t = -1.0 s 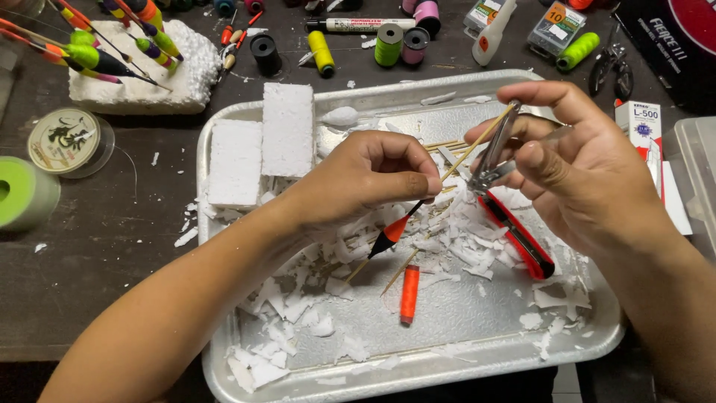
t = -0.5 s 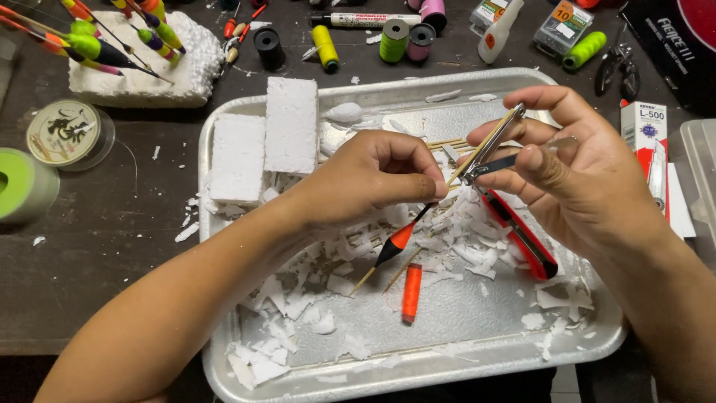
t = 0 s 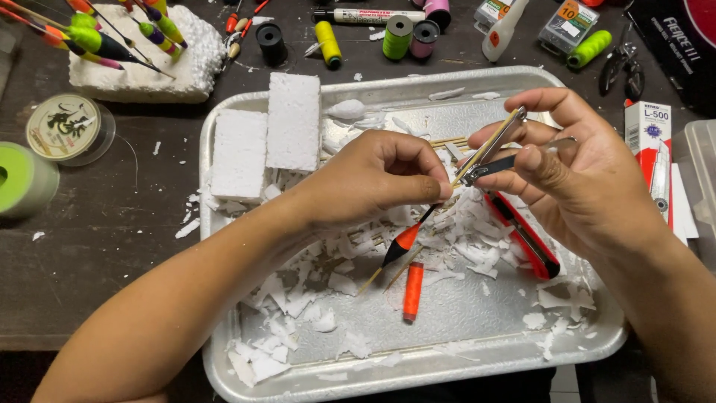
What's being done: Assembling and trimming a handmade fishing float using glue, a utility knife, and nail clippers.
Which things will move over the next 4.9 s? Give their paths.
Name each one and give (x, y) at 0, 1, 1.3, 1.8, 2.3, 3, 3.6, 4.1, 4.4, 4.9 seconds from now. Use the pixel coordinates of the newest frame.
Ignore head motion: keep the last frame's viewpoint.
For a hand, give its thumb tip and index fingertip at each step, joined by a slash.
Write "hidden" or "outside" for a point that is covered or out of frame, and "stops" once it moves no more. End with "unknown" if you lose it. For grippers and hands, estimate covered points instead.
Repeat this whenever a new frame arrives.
orange and black fishing float: (403, 243) (402, 248) (401, 248) (399, 249) (398, 247) (402, 248) (396, 246) (392, 244) (390, 241) (387, 233)
silver nail clippers: (490, 152) (489, 154) (493, 154) (499, 162) (503, 168) (499, 153) (502, 154) (510, 162) (516, 167) (595, 100)
left hand: (447, 190)/(449, 192) (449, 192)/(447, 194) (448, 195)/(451, 196) (449, 199)/(452, 199) (451, 200)/(453, 203) (456, 194)/(457, 199) (456, 198)/(458, 205) (457, 198)/(455, 209) (457, 198)/(454, 208) (451, 179)/(458, 180)
right hand: (525, 154)/(510, 107) (513, 165)/(513, 111) (512, 167)/(516, 117) (510, 164)/(534, 128) (505, 163)/(539, 138) (521, 172)/(517, 110) (515, 188)/(524, 116) (508, 192)/(541, 129) (508, 185)/(548, 138) (618, 104)/(609, 58)

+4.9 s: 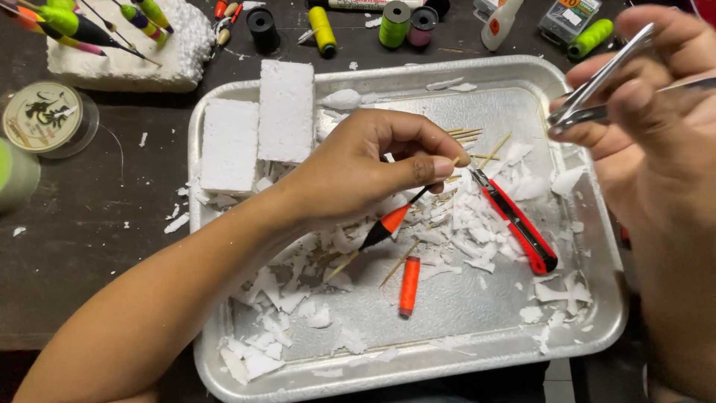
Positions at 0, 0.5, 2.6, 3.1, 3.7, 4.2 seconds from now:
orange and black fishing float: (387, 225) (386, 212) (387, 171) (389, 172) (393, 174) (400, 173)
silver nail clippers: (602, 87) (661, 83) (607, 165) stops
orange thread spool: (408, 285) (408, 285) hidden (635, 87) (602, 116) (602, 116)
neon green thread spool: (590, 38) (590, 38) (590, 38) (590, 38) (588, 38) (686, 6)
left hand: (454, 169)/(461, 170) (432, 133)/(433, 130) (392, 70)/(398, 76) stops
right hand: (629, 89)/(618, 43) (615, 107)/(667, 57) unknown

